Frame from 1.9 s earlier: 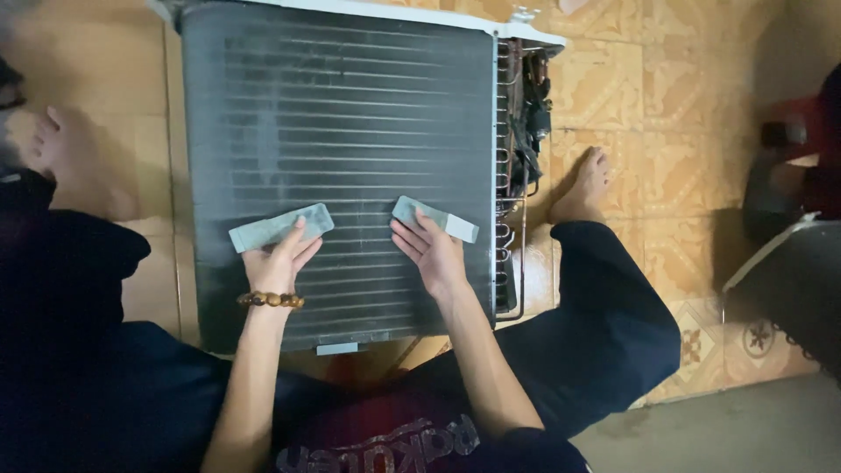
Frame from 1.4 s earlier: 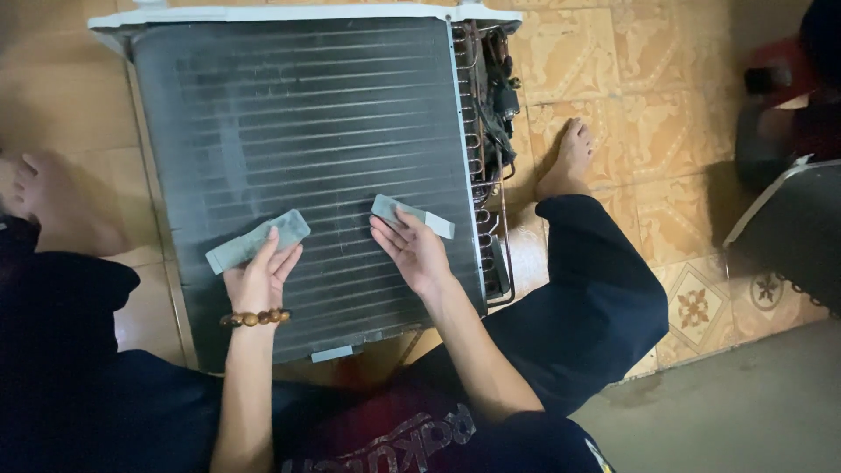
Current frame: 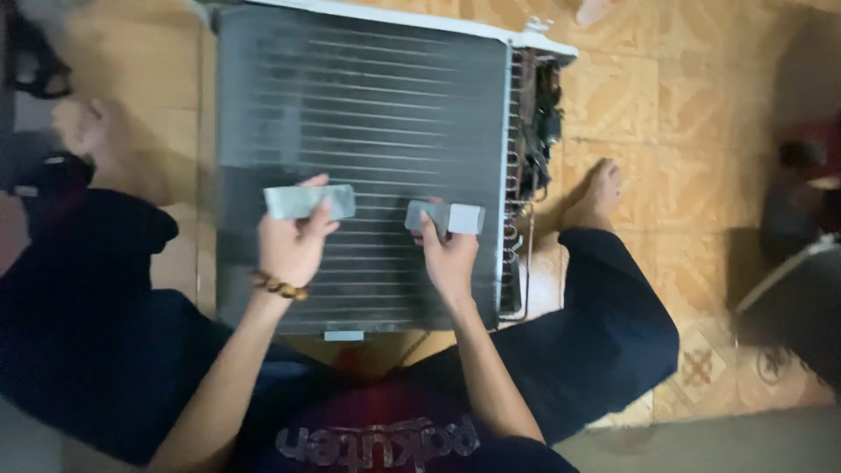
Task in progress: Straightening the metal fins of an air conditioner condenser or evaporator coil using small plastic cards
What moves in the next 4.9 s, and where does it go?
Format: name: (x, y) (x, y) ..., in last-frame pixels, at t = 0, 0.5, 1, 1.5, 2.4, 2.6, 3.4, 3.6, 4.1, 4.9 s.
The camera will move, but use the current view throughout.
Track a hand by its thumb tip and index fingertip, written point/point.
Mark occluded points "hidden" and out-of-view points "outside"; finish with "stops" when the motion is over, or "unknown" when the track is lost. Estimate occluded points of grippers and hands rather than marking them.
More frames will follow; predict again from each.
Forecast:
pale gray-green flat card: (310, 202) (340, 226) (337, 225) (341, 227) (345, 222) (346, 222) (346, 223) (346, 222) (346, 221) (319, 215)
gray flat card with white label: (444, 218) (416, 235) (413, 231) (411, 227) (409, 224) (408, 225) (408, 224) (408, 224) (408, 225) (420, 218)
left hand: (327, 202)/(321, 176) (350, 227)/(350, 208) (350, 224)/(348, 205) (352, 227)/(352, 205) (354, 225)/(354, 203) (357, 225)/(355, 202) (358, 223)/(357, 205) (358, 222)/(356, 204) (355, 222)/(356, 207) (331, 213)/(331, 195)
right hand: (423, 218)/(438, 208) (396, 230)/(401, 229) (395, 225)/(400, 233) (395, 228)/(410, 214) (385, 220)/(395, 229) (384, 220)/(395, 232) (385, 221)/(395, 226) (388, 221)/(395, 222) (386, 222)/(393, 232) (400, 219)/(418, 204)

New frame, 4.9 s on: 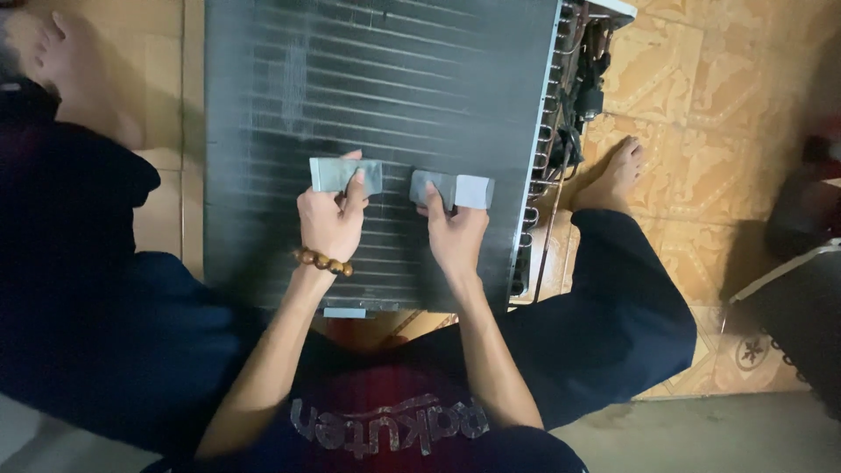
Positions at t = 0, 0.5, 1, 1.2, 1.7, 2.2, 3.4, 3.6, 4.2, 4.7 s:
pale gray-green flat card: (346, 176) (362, 169) (367, 165) (368, 164) (385, 168) (380, 167) (375, 160) (376, 159) (382, 156) (383, 158)
gray flat card with white label: (452, 189) (447, 183) (439, 176) (438, 174) (436, 173) (433, 174) (442, 167) (440, 166) (435, 165) (428, 165)
left hand: (360, 176)/(360, 154) (386, 161)/(385, 172) (379, 167)/(379, 145) (381, 167)/(380, 145) (391, 169)/(386, 144) (389, 168)/(386, 144) (386, 160)/(382, 139) (386, 160)/(383, 137) (392, 159)/(386, 141) (398, 159)/(395, 162)
right hand: (431, 189)/(450, 173) (422, 175)/(427, 188) (419, 168)/(425, 189) (415, 170)/(424, 192) (414, 167)/(420, 194) (412, 167)/(418, 193) (420, 159)/(422, 189) (420, 159)/(422, 190) (414, 160)/(421, 200) (410, 158)/(419, 207)

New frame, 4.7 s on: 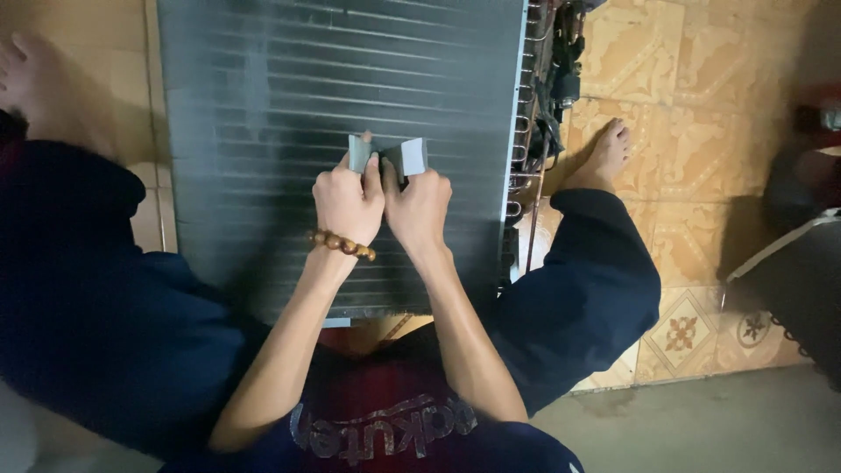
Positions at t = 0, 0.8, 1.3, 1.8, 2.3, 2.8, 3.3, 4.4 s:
pale gray-green flat card: (360, 154) (347, 150) (346, 152) (334, 155) (324, 160) stops
gray flat card with white label: (406, 158) (448, 157) (428, 150) (417, 156) (403, 165) (403, 166) (403, 168) (400, 174)
left hand: (375, 153)/(373, 157) (356, 151)/(356, 123) (354, 154)/(354, 129) (344, 155)/(342, 129) (335, 163)/(334, 138) (342, 165)/(341, 141) (341, 166)/(339, 143) (337, 167)/(334, 142)
right hand: (388, 152)/(400, 200) (427, 157)/(424, 183) (407, 144)/(407, 168) (396, 147)/(400, 191) (379, 157)/(392, 209) stops

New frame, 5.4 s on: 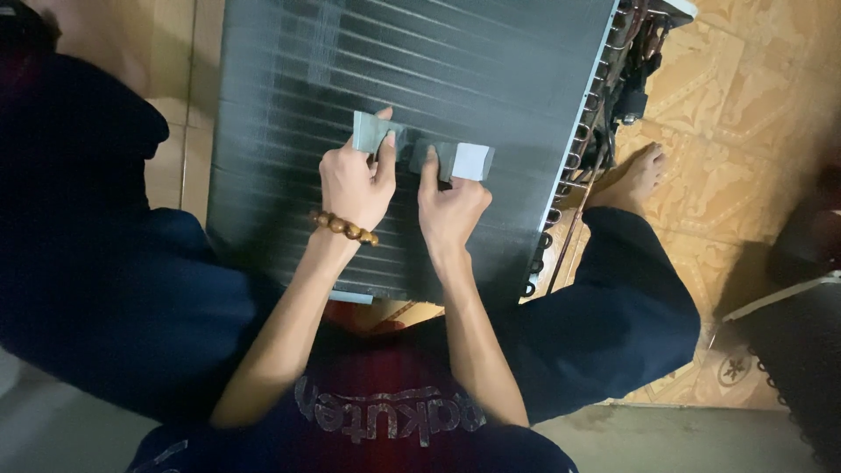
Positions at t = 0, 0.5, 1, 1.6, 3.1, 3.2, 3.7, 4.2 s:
gray flat card with white label: (451, 159) (454, 153) (452, 151) (452, 152) (450, 147) (449, 148) (444, 166) (430, 206)
right hand: (435, 144)/(433, 196) (437, 136)/(435, 190) (438, 138)/(435, 188) (436, 136)/(436, 186) (433, 133)/(429, 177) (431, 131)/(428, 178) (425, 155)/(425, 199) (407, 193)/(415, 234)

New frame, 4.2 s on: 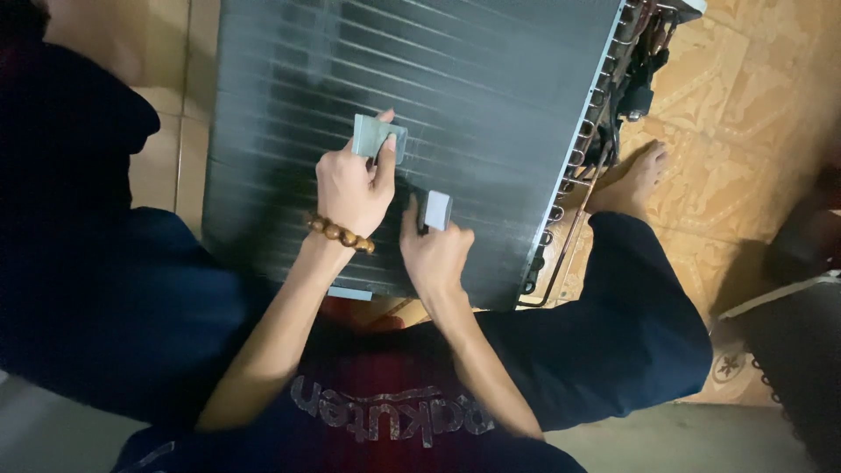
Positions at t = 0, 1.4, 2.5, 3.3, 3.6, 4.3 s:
pale gray-green flat card: (380, 139) (379, 148) (382, 150) (387, 151) stops
gray flat card with white label: (431, 210) (467, 177) (461, 176) (460, 173) (460, 171) (453, 174)
left hand: (389, 142)/(390, 115) (393, 154)/(396, 129) (398, 156)/(399, 127) (399, 156)/(400, 125) (401, 152)/(400, 122) (403, 158)/(405, 127)
right hand: (408, 197)/(415, 237) (440, 172)/(449, 165) (436, 169)/(446, 165) (434, 163)/(439, 174) (435, 157)/(434, 186) (428, 159)/(432, 197)

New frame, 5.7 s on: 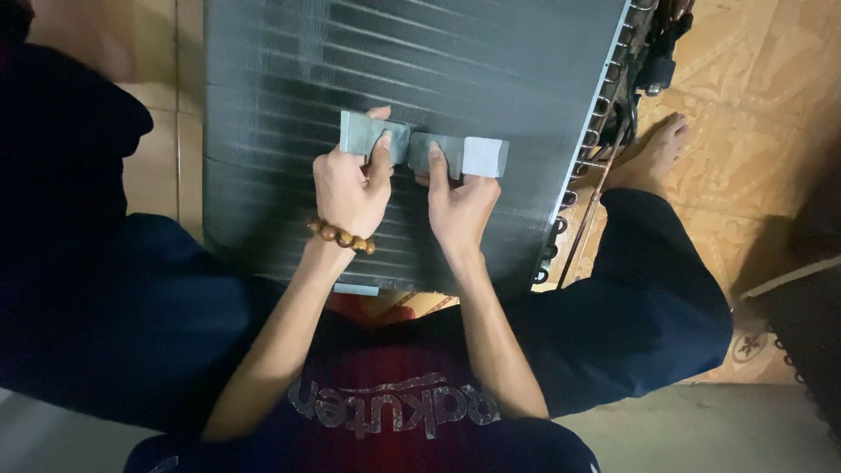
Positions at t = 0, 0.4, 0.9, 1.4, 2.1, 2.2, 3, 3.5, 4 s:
pale gray-green flat card: (373, 137) (374, 138) (376, 138) (386, 144) (385, 142) (385, 144) (398, 149) (324, 122) (315, 106)
gray flat card with white label: (457, 155) (455, 157) (456, 157) (451, 157) (447, 155) (446, 155) (457, 160) (524, 174) (542, 172)
left hand: (384, 141)/(386, 111) (385, 141)/(386, 111) (385, 140)/(390, 109) (393, 145)/(396, 112) (396, 142)/(396, 112) (395, 143)/(395, 113) (407, 141)/(413, 102) (317, 112)/(345, 87) (305, 128)/(296, 126)
right hand: (433, 138)/(431, 159) (431, 140)/(426, 180) (428, 143)/(429, 169) (426, 150)/(438, 137) (419, 147)/(423, 140) (418, 147)/(420, 141) (422, 145)/(431, 131) (542, 189)/(516, 146) (566, 182)/(560, 149)

